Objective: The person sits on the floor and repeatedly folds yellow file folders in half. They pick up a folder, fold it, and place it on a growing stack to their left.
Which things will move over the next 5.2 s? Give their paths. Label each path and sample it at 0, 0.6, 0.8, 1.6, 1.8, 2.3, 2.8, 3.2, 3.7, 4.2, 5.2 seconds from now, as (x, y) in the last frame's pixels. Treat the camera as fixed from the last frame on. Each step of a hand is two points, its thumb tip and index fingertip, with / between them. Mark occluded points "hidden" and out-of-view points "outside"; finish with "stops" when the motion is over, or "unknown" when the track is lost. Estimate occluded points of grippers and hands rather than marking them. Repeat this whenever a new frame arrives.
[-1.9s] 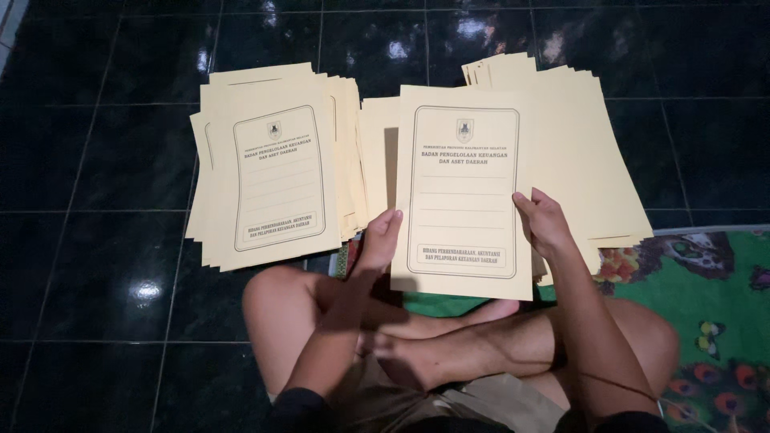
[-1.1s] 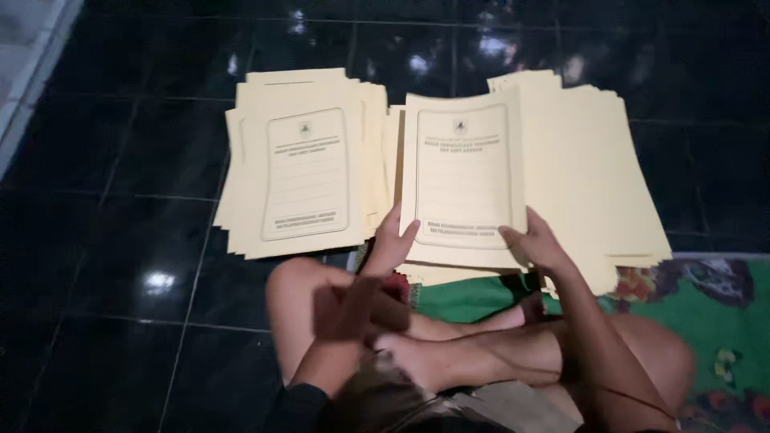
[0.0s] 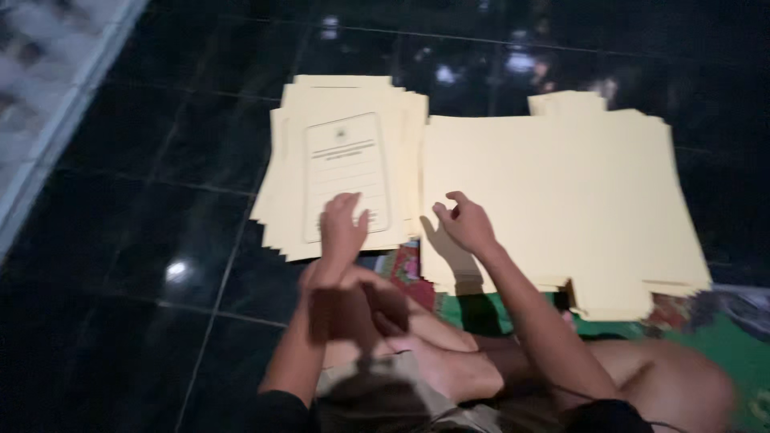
yellow printed file folder: (345, 178) (367, 167) stops
yellow printed file folder: (547, 202) (547, 202) (547, 202) (564, 181) (563, 168) (485, 185) (457, 169) (461, 169) (458, 172) (461, 175) (424, 162)
left hand: (366, 214)/(360, 195) (482, 278)/(456, 216) (482, 281)/(465, 229) (491, 267)/(451, 199) (487, 249)/(450, 204) (462, 239)/(460, 258) (439, 217)/(446, 223) (452, 223)/(456, 229) (494, 241)/(496, 243) (502, 245)/(504, 247) (484, 245)/(475, 239)
right hand: (432, 205)/(446, 197) (524, 285)/(551, 225) (522, 283)/(544, 226) (579, 248)/(571, 245) (588, 234)/(581, 225) (492, 266)/(481, 251) (528, 281)/(538, 231) (529, 231)/(544, 225) (516, 233)/(531, 251) (527, 226)/(523, 265) (520, 236)/(510, 243)

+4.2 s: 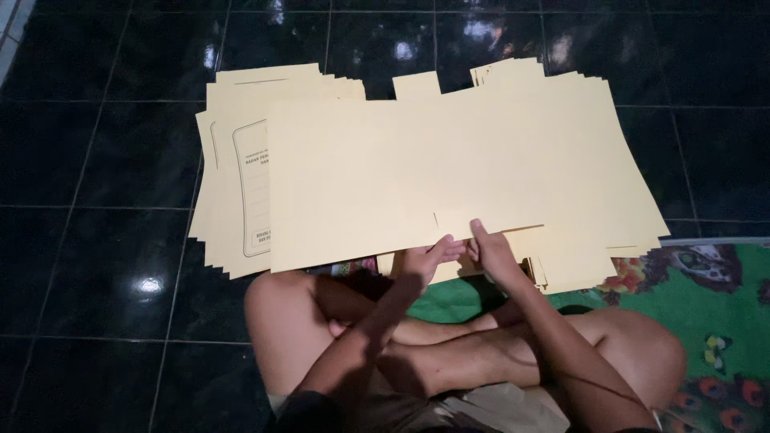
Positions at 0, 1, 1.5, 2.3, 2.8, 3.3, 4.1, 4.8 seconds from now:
yellow printed file folder: (407, 172) (366, 163) (374, 161) (469, 157) (467, 156) (471, 159) (453, 158) (483, 157)
left hand: (454, 239)/(458, 240) (436, 241)/(430, 235) (472, 258)/(462, 268) (441, 233)/(460, 254) (450, 237)/(470, 252) (449, 235)/(475, 251) (429, 238)/(428, 241) (417, 218)/(434, 232)
right hand: (476, 218)/(476, 258) (468, 229)/(461, 237) (459, 238)/(466, 254) (478, 228)/(475, 243) (539, 203)/(528, 226) (486, 222)/(478, 249) (531, 236)/(539, 220) (610, 195)/(589, 208)

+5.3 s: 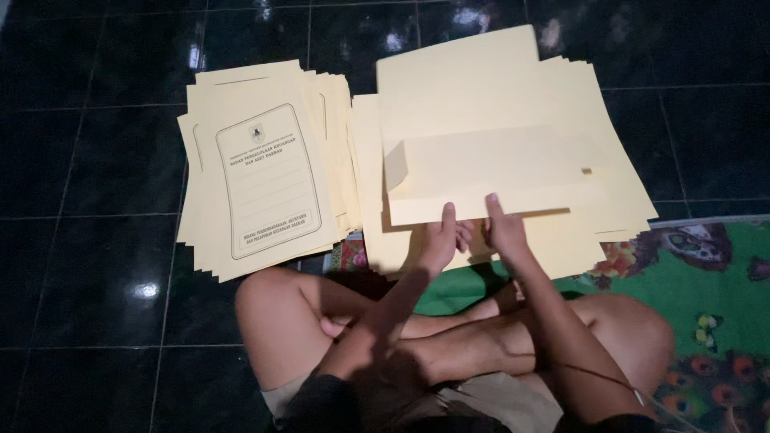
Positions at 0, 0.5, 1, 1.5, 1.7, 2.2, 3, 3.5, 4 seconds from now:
yellow printed file folder: (472, 132) (461, 141) (451, 146) (504, 121) (477, 129) (434, 134) (416, 164) (412, 164) (483, 138)
left hand: (448, 206)/(470, 232) (445, 218)/(464, 244) (490, 209)/(485, 243) (359, 204)/(377, 219) (434, 217)/(446, 224) (395, 195)/(412, 208) (452, 246)/(448, 252) (466, 248)/(487, 259) (438, 238)/(443, 222)
right hand: (492, 190)/(484, 232) (582, 176)/(557, 198) (483, 200)/(469, 234) (554, 180)/(530, 197) (476, 192)/(462, 226) (573, 193)/(532, 207) (484, 201)/(488, 218) (490, 197)/(484, 221) (512, 192)/(517, 204)

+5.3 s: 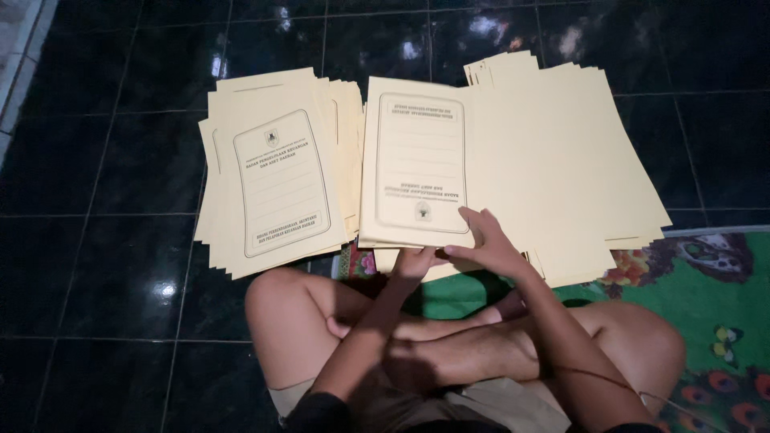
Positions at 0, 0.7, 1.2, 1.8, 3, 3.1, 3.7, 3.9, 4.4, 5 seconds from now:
yellow printed file folder: (420, 164) (431, 171) (449, 182) (445, 175) (458, 166) (458, 166) (456, 163) (455, 164) (450, 162) (465, 170)
left hand: (439, 241)/(434, 229) (439, 234)/(445, 239) (465, 273)/(463, 279) (461, 264)/(456, 274) (452, 245)/(448, 261) (453, 245)/(449, 262) (454, 244)/(449, 255) (455, 244)/(450, 255) (446, 239)/(444, 255) (451, 250)/(444, 269)
right hand: (431, 251)/(452, 206) (457, 235)/(470, 240) (500, 196)/(496, 225) (486, 202)/(492, 229) (458, 242)/(465, 250) (461, 244)/(467, 250) (472, 238)/(471, 239) (473, 238)/(473, 241) (475, 226)/(479, 245) (504, 202)/(503, 218)

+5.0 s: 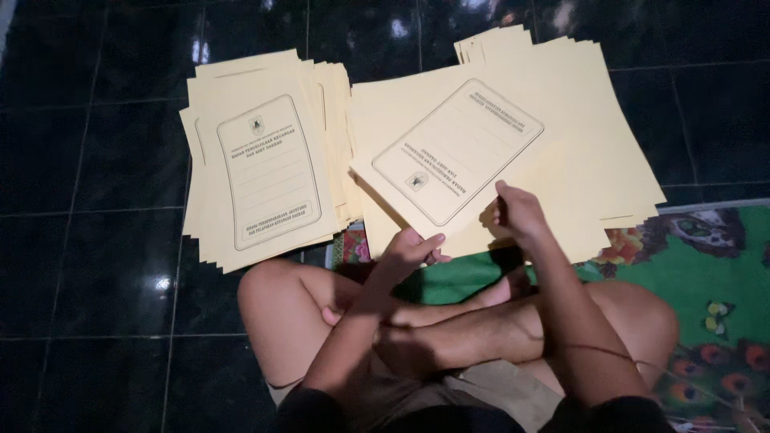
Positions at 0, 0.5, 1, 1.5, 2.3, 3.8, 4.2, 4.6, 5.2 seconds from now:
yellow printed file folder: (457, 153) (462, 153) (444, 169) (459, 172) (406, 160) (198, 210) (209, 181) stops
yellow printed file folder: (547, 162) (547, 162) (547, 162) (547, 162) (547, 162) (547, 162) (547, 162) (547, 162) (384, 151)
left hand: (445, 236)/(438, 255) (404, 221)/(417, 212) (463, 210)/(477, 226) (439, 213)/(446, 229) (400, 212)/(377, 194) (250, 216)/(243, 204) (240, 211)/(236, 188) (431, 284)/(426, 282) (435, 248)/(414, 214)
right hand: (498, 185)/(497, 201) (520, 181)/(519, 190) (500, 191)/(501, 206) (590, 162)/(562, 172) (488, 197)/(496, 193) (299, 207)/(310, 184) (415, 256)/(422, 200) (443, 257)/(445, 216) (397, 236)/(392, 212)

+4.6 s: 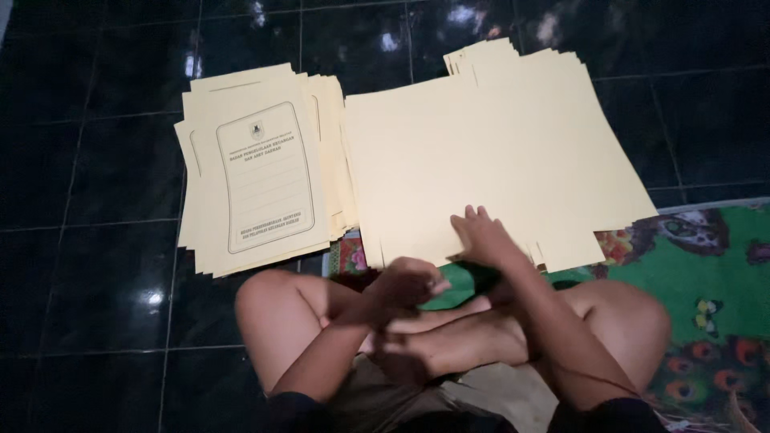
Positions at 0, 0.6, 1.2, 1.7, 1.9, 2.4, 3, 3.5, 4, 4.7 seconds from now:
yellow printed file folder: (484, 162) (404, 156) (399, 157) (399, 156) (392, 157) (384, 158) (378, 156) (370, 160) (396, 157) (384, 146)
left hand: (442, 288)/(436, 286) (444, 252)/(423, 219) (392, 219)/(391, 212) (415, 218)/(417, 224) (428, 224)/(429, 227) (426, 225)/(430, 228) (420, 223)/(426, 229) (414, 226)/(415, 233) (413, 223)/(421, 243) (451, 250)/(445, 256)
right hand: (452, 261)/(453, 221) (410, 240)/(405, 217) (463, 263)/(477, 260) (452, 214)/(451, 230) (444, 216)/(442, 234) (476, 199)/(482, 213) (488, 198)/(498, 207) (466, 224)/(480, 218) (522, 195)/(496, 195) (452, 218)/(466, 239)

